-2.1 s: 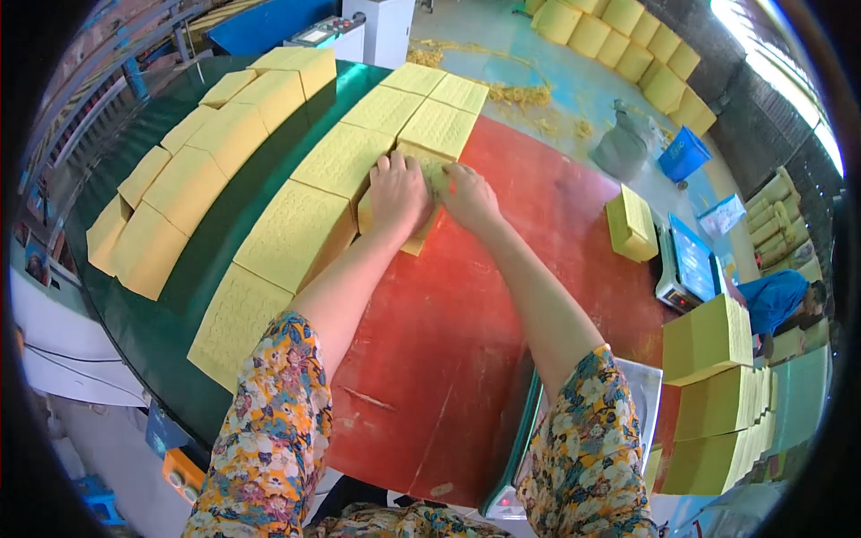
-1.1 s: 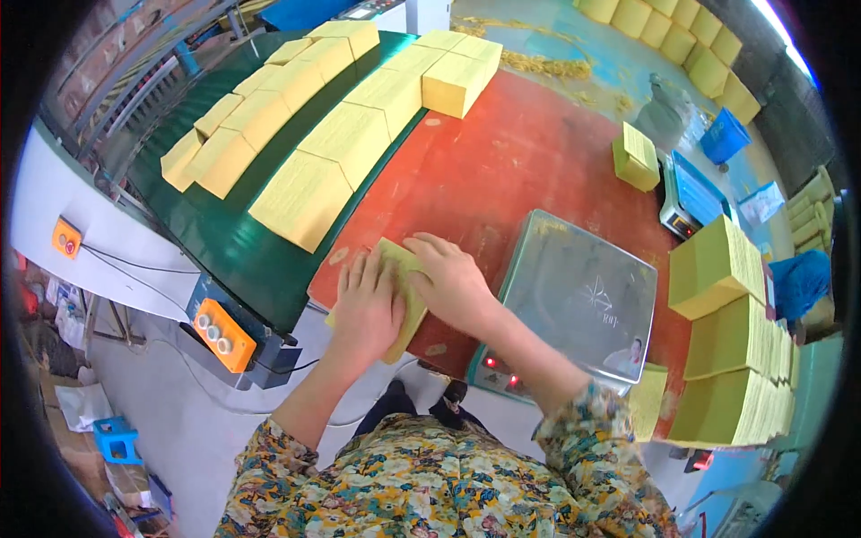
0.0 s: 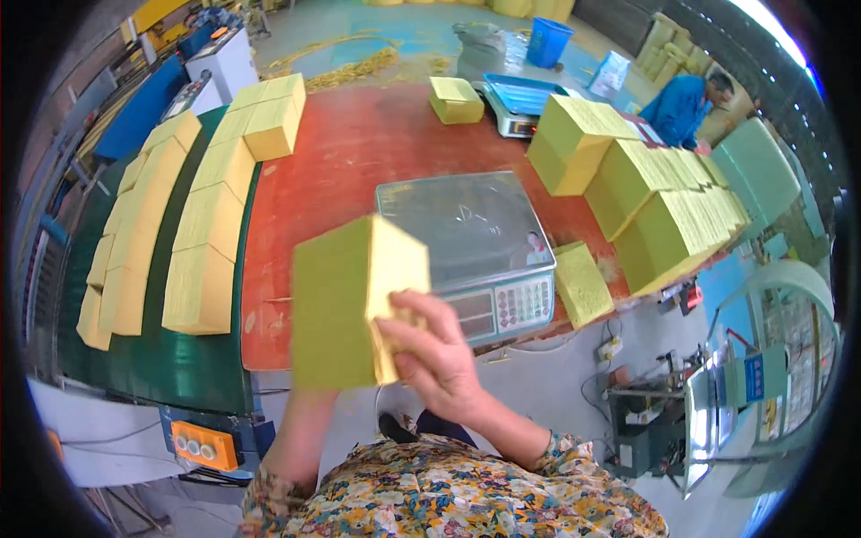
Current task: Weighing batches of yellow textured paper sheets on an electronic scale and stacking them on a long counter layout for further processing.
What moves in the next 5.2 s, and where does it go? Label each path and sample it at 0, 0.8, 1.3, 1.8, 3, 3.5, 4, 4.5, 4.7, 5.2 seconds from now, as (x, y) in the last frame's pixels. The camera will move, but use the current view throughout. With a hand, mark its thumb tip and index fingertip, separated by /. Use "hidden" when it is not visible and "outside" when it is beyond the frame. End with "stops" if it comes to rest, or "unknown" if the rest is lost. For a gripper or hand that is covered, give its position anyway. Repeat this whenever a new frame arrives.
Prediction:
yellow paper stack: (357, 303) (453, 190) (453, 208) stops
yellow paper stack: (272, 128) (272, 128) (272, 128) (268, 128) (332, 206) (314, 331) (319, 336) (299, 355) (298, 361) (406, 151)
left hand: (335, 319)/(338, 293) (420, 212)/(414, 191) (421, 236)/(418, 221) (269, 142)/(262, 141) (317, 180)/(315, 167) (327, 347)/(322, 323) (304, 380)/(323, 373) (274, 374)/(282, 358) (283, 385)/(278, 365) (373, 175)/(377, 141)
right hand: (403, 356)/(383, 324) (465, 209)/(456, 192) (435, 172)/(423, 157) (294, 150)/(286, 141) (294, 155)/(288, 152) (286, 300)/(299, 300) (311, 317)/(323, 305) (308, 347)/(329, 334) (323, 353)/(334, 337) (493, 167)/(471, 167)

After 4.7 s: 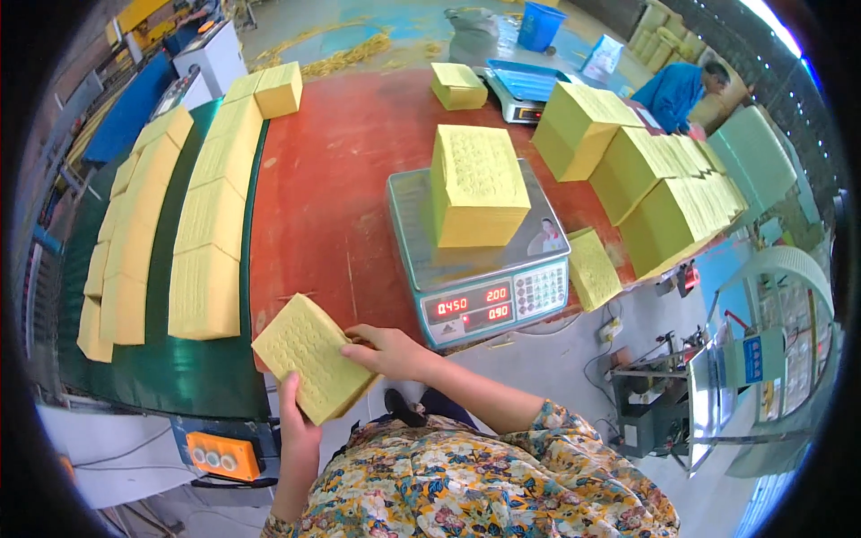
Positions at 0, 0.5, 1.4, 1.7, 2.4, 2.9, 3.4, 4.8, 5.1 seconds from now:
yellow paper stack: (478, 186) (478, 186) (478, 186) (478, 186) (473, 198) (489, 198) (489, 198) (467, 194) (455, 200)
yellow paper stack: (315, 358) (437, 138) (462, 132) (461, 133) (461, 119) (468, 115) (468, 115) (441, 130) (433, 130)
left hand: (302, 385)/(294, 363) (404, 165)/(404, 129) (457, 95)/(448, 115) (438, 102)/(433, 119) (423, 147)/(430, 145) (435, 338)/(443, 320) (439, 409)/(452, 396) (394, 138)/(398, 134) (395, 158)/(410, 152)
right hand: (344, 349)/(352, 331) (520, 157)/(495, 156) (513, 149)/(495, 153) (511, 157)/(498, 156) (513, 145)/(491, 136) (550, 319)/(530, 315) (530, 385)/(514, 385) (517, 209)/(505, 201) (498, 215)/(496, 197)

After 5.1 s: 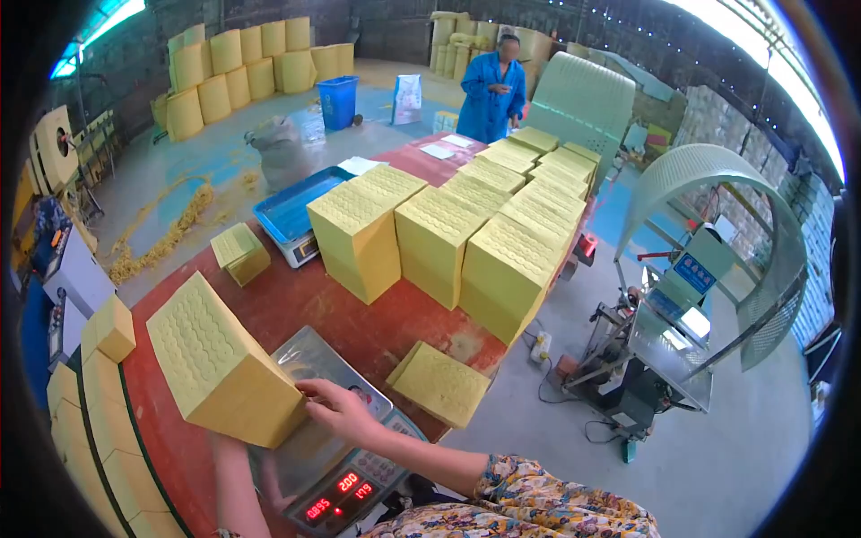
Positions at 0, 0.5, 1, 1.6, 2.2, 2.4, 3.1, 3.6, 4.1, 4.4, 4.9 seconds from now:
yellow paper stack: (265, 410) (336, 419) (394, 413) (425, 363) (428, 302) (429, 306) (443, 298) (445, 289) (445, 289) (445, 289) hidden
yellow paper stack: (209, 356) (275, 370) (317, 367) (340, 361) (377, 274) (382, 271) (400, 262) (408, 241) stops
left hand: (206, 387)/(218, 366) (266, 414)/(283, 389) (224, 374)/(253, 351) (304, 365)/(311, 357) (372, 259)/(376, 272) (383, 265)/(383, 279) (400, 268)/(377, 275) (358, 323)/(330, 309) (461, 231)/(453, 206) (469, 216)/(457, 196) (452, 237)/(434, 213)
right hand: (307, 404)/(300, 383) (383, 420)/(372, 394) (415, 402)/(408, 399) (427, 368)/(401, 381) (440, 296)/(419, 305) (442, 305)/(421, 308) (451, 347)/(445, 334) (536, 387)/(516, 382) (625, 250)/(603, 251) (634, 226)/(612, 229) (632, 196)/(618, 190)

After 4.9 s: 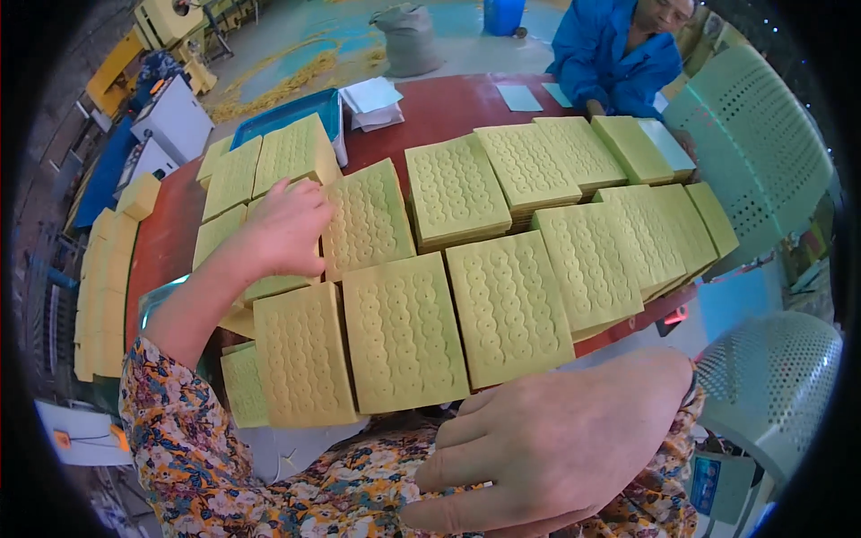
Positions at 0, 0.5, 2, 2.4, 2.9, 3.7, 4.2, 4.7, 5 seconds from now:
row of five yellow paper stacks: (527, 169) (515, 175) (526, 163) (523, 165) (495, 186) (512, 187) (500, 197) (510, 171) (510, 136)
left hand: (314, 265)/(324, 217) (323, 266)/(341, 208) (317, 258)/(321, 257) (337, 246)/(334, 251) (328, 249)/(318, 263) (359, 242)/(332, 257) (358, 234)/(359, 251) (379, 174)/(374, 194) (393, 120)/(388, 146)
right hand: outside/(439, 529) (609, 451)/(589, 418) (423, 228)/(421, 225) (429, 246)/(425, 236) (622, 129)/(630, 134) (640, 173)/(635, 177) (638, 188)/(627, 189) (630, 146)/(621, 152) (617, 119)/(613, 120)

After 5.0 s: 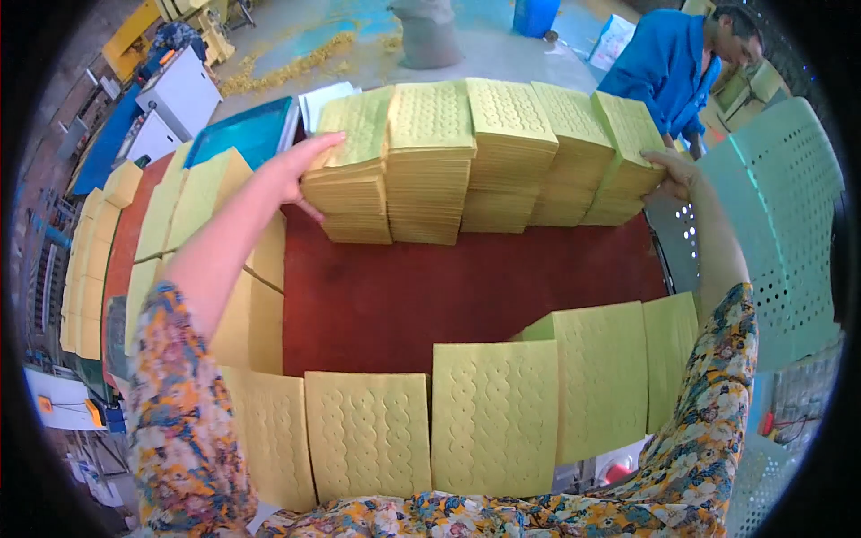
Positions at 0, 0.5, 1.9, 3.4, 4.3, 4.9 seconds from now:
row of five yellow paper stacks: (500, 159) (497, 153) (518, 157) (543, 110) stops
left hand: (341, 137)/(344, 165) (358, 141)/(332, 88) (368, 183)/(386, 117) (325, 133)/(330, 147) (334, 115)/(329, 147) (219, 505)/(238, 437)
right hand: (640, 153)/(635, 151) (646, 155)/(661, 154) (572, 234)/(563, 227) (653, 234)/(650, 221) (644, 210)/(641, 198) (566, 282)/(540, 248)

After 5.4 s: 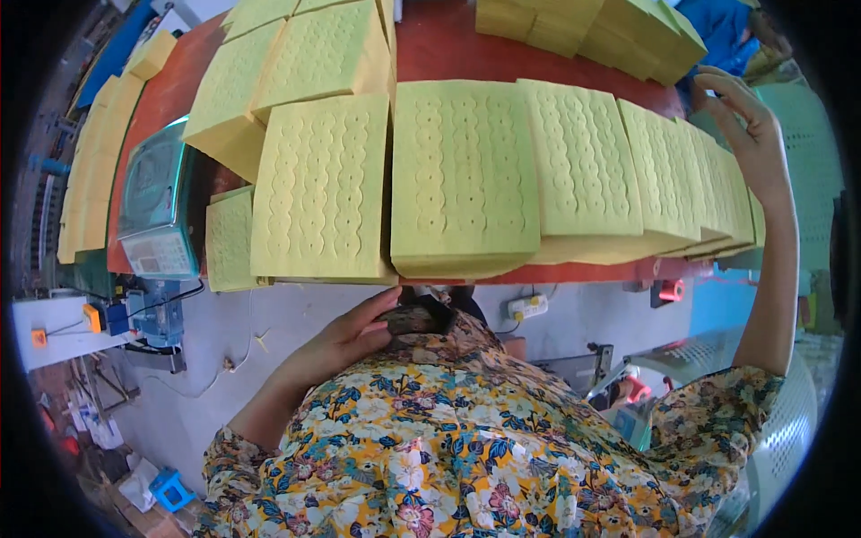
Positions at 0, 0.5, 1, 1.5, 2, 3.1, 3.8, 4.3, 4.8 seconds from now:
row of six yellow paper stacks: (666, 182) (666, 182) (612, 135) (651, 189) (631, 167) (630, 102) (667, 103) (646, 85) (718, 180)
left hand: (385, 337)/(395, 294) (413, 325)/(395, 271) (384, 299)/(364, 261) (370, 272)/(364, 247) (366, 278)/(349, 246) (383, 195)/(364, 176) (385, 147)/(368, 129) (418, 134)/(394, 118) (363, 528)/(405, 483)
right hand: (713, 102)/(702, 80) (491, 230)/(441, 168) (386, 185)/(365, 132) (503, 68)/(491, 24) (752, 213)/(738, 216) (729, 192)/(713, 178) (732, 180)/(727, 168) (742, 195)/(732, 176) (710, 203)/(706, 191)

